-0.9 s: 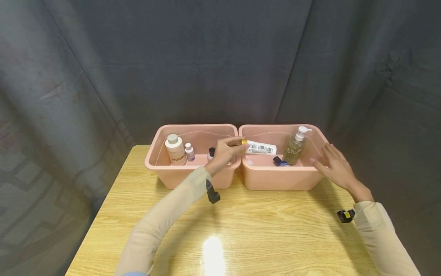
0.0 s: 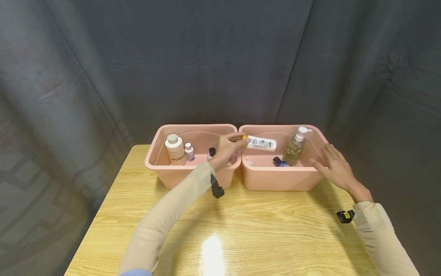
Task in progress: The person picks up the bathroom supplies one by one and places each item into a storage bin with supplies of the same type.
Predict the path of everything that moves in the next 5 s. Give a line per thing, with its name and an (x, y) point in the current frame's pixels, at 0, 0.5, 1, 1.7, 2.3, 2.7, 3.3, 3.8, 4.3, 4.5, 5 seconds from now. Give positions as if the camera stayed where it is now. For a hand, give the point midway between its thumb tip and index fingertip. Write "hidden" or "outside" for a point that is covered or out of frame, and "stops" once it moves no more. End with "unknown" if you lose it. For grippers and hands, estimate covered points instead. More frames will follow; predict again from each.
white tube with yellow cap: (260, 143) (259, 141) (258, 139) (255, 140) (253, 142) (252, 148) (262, 157) stops
left hand: (251, 137) (251, 134) (251, 133) (249, 132) (249, 133) (249, 134) (249, 134) (247, 134) (240, 132) (238, 132) (230, 135)

